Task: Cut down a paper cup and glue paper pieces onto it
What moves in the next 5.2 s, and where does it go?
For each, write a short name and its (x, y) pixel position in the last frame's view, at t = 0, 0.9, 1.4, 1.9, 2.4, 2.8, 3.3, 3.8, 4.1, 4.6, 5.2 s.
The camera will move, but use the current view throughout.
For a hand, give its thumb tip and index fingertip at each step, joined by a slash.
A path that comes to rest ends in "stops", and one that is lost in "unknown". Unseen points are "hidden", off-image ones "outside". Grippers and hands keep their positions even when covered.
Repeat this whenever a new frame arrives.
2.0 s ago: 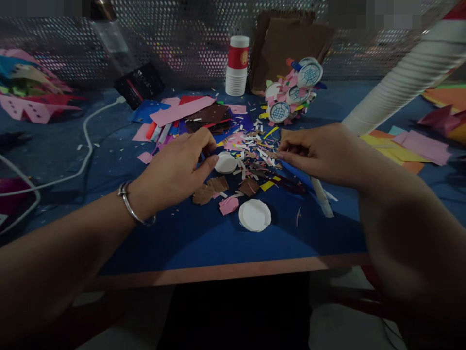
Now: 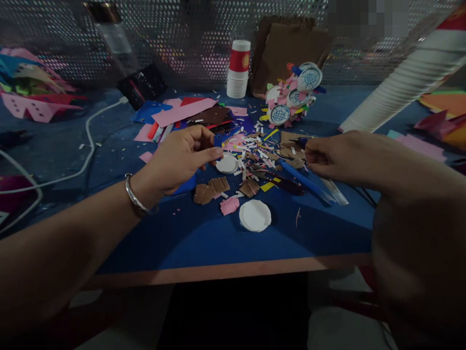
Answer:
small round brown cardboard piece: (204, 193) (204, 193) (204, 193) (202, 192) (235, 157) (234, 156) (234, 155) (237, 155) (229, 159) (227, 163) (226, 164)
blue paper strip: (217, 141) (214, 138) (213, 135) (205, 127) (213, 143) hidden hidden hidden hidden hidden hidden
translucent glue stick: (333, 191) hidden hidden (312, 181) hidden hidden hidden hidden hidden hidden hidden
left hand: (221, 154)/(216, 148) (223, 152)/(219, 142) (223, 147)/(216, 139) (216, 135)/(209, 131) (227, 157)/(224, 147) (223, 146)/(225, 146) (229, 137)/(231, 134) (227, 141)/(220, 133) (216, 138)/(211, 128) (215, 137)/(211, 128) (209, 152)/(216, 139)
right hand: (313, 162)/(316, 166) (252, 189)/(254, 183) (239, 185)/(238, 177) (211, 195)/(213, 186) (242, 167)/(239, 153) (239, 166)/(237, 151) (239, 163)/(238, 150) (242, 162)/(240, 148) (236, 167)/(232, 155) (238, 166)/(231, 160) (237, 164)/(233, 166)

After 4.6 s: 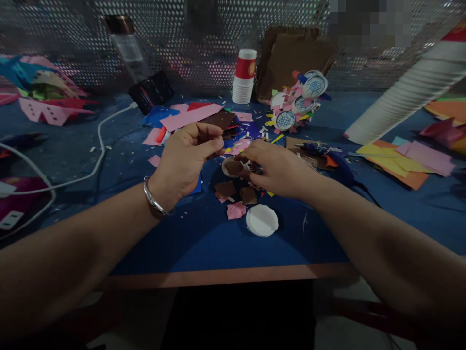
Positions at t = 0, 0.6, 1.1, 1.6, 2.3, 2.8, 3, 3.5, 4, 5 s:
small round brown cardboard piece: (234, 167) (234, 168) (233, 168) (233, 169) (234, 169) (232, 169) (233, 168) (236, 167) (242, 163) (249, 155)
white paper cup bottom: (231, 169) (231, 169) (231, 169) (231, 170) (231, 169) (230, 169) (231, 169) (234, 169) (240, 170) (240, 170)
left hand: (223, 142)/(220, 133) (217, 157)/(224, 144) (216, 169)/(234, 162) (216, 169)/(235, 160) (216, 169)/(233, 157) (219, 169)/(233, 160) (218, 169)/(234, 158) (216, 169)/(236, 158) (222, 160)/(225, 141) (226, 156)/(228, 147)
right hand: (245, 170)/(238, 164) (244, 168)/(240, 170) (240, 173)/(233, 170) (239, 183)/(233, 175) (238, 185)/(234, 174) (234, 185)/(231, 173) (241, 173)/(236, 169) (241, 169)/(237, 166) (239, 163)/(238, 153) (242, 150)/(249, 141)

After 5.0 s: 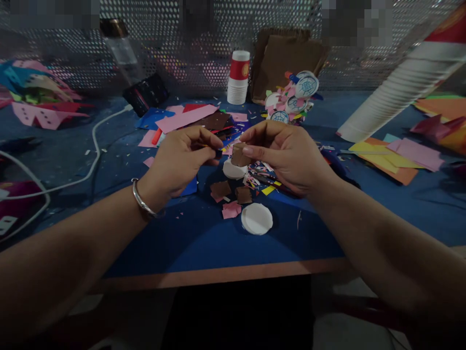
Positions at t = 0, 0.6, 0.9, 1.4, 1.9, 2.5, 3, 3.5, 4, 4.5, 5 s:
small round brown cardboard piece: (240, 155) (223, 141) (225, 142) (233, 150) (244, 164) (250, 175) (250, 175) (250, 175) (249, 176) (246, 160) (243, 157)
dark blue hot glue gun: (333, 161) (326, 155) (324, 152) (336, 143) (317, 133) (308, 137) stops
left hand: (219, 157)/(221, 147) (220, 149)/(216, 150) (220, 147)/(219, 149) (229, 155)/(224, 155) (244, 167)/(233, 167) (247, 172)/(239, 174) (249, 171)/(239, 173) (249, 171)/(239, 173) (248, 173)/(242, 177) (244, 164)/(234, 167) (244, 161)/(233, 164)
right hand: (235, 150)/(242, 142) (284, 140)/(284, 137) (323, 159)/(334, 156) (330, 153)/(349, 144) (312, 152)/(332, 147) (306, 157)/(330, 160) (301, 158)/(329, 163) (301, 158)/(329, 165) (304, 158)/(328, 164) (305, 157)/(333, 160) (305, 158)/(329, 162)

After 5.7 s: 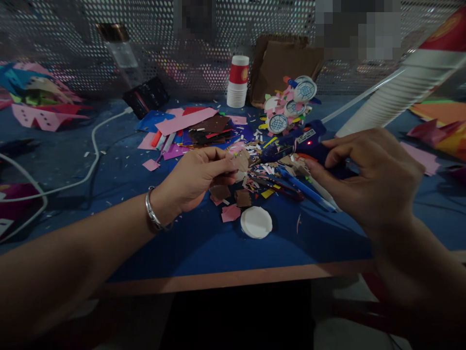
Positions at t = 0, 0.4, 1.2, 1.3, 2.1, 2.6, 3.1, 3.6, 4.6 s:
small round brown cardboard piece: (241, 161) (241, 161) (241, 161) (241, 161) (242, 153) (237, 151) stops
blue paper strip: hidden hidden hidden hidden hidden (230, 175) (232, 176) (239, 167) (255, 147)
dark blue hot glue gun: (307, 140) (306, 140) (306, 141) (306, 141) (332, 130) (323, 154) (330, 165) stops
left hand: (242, 163)/(232, 167) (243, 164)/(233, 167) (243, 163)/(233, 166) (243, 162)/(233, 166) (241, 159)/(231, 160) (233, 157)/(235, 159) (234, 158)/(231, 160) (236, 158)/(229, 161) (237, 159)/(221, 156)
right hand: (303, 161)/(329, 169) (302, 161)/(328, 171) (303, 159)/(329, 169) (303, 160)/(329, 169) (330, 150)/(351, 156) (323, 165)/(341, 163) (244, 175)/(247, 175) (249, 177)/(237, 176) (244, 161)/(258, 157)

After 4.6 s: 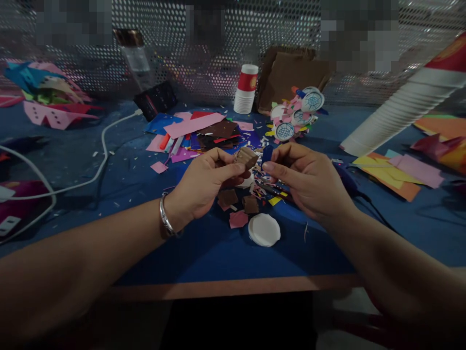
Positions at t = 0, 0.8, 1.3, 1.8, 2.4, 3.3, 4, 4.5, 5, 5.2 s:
small round brown cardboard piece: (246, 158) (246, 165) (252, 178) (255, 184) (262, 189) (247, 167) (247, 163) (249, 164) (249, 161) (249, 159)
blue paper strip: (267, 155) (262, 160) (266, 161) (265, 163) (265, 163) (241, 146) (236, 147) (238, 147) (232, 153) (231, 152)
left hand: (248, 166)/(232, 162) (265, 180)/(246, 164) (253, 168)/(248, 176) (269, 182)/(248, 179) (271, 190)/(250, 181) (250, 161)/(233, 164) (244, 161)/(234, 162) (246, 162)/(234, 162) (249, 168)/(233, 166) (251, 164)/(234, 165)
right hand: (256, 168)/(269, 165) (251, 177)/(265, 170) (253, 177)/(269, 170) (255, 178)/(269, 171) (257, 175)/(269, 172) (270, 165)/(277, 168) (293, 211)/(289, 209) (293, 212)/(294, 214) (270, 185)/(269, 186) (267, 182)/(266, 182)

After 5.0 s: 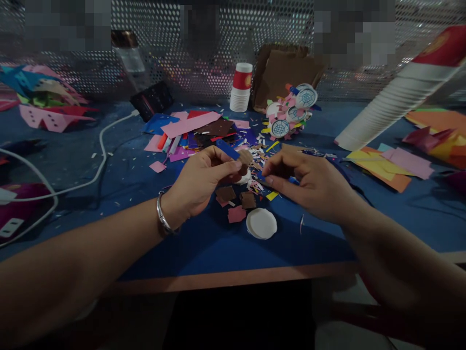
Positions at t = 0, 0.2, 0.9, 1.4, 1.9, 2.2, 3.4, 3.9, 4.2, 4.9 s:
small round brown cardboard piece: (245, 157) (244, 155) (246, 157) (255, 169) (258, 183) (255, 184) (253, 172) (254, 176) (254, 183) (257, 182)
blue paper strip: (228, 150) (227, 149) (227, 155) (236, 164) hidden hidden (250, 198) (258, 202) (259, 205) hidden
blue paper strip: hidden hidden (263, 163) (265, 162) (263, 170) (265, 170) (261, 175) (261, 178) (262, 178) (265, 177)
left hand: (245, 164)/(229, 163) (247, 160)/(230, 162) (252, 165)/(243, 159) (273, 181)/(255, 173) (275, 183)/(252, 180) (256, 183)/(242, 183) (265, 178)/(242, 181) (288, 194)/(247, 186) (288, 197)/(247, 188) (262, 194)/(246, 196)
right hand: (265, 180)/(265, 181) (263, 177)/(261, 178) (259, 162)/(270, 161) (260, 162)/(272, 162) (257, 172)/(268, 167) (260, 169)/(270, 165) (271, 178)/(262, 184) (272, 183)/(262, 187) (271, 186)/(259, 188) (275, 188)/(261, 191)

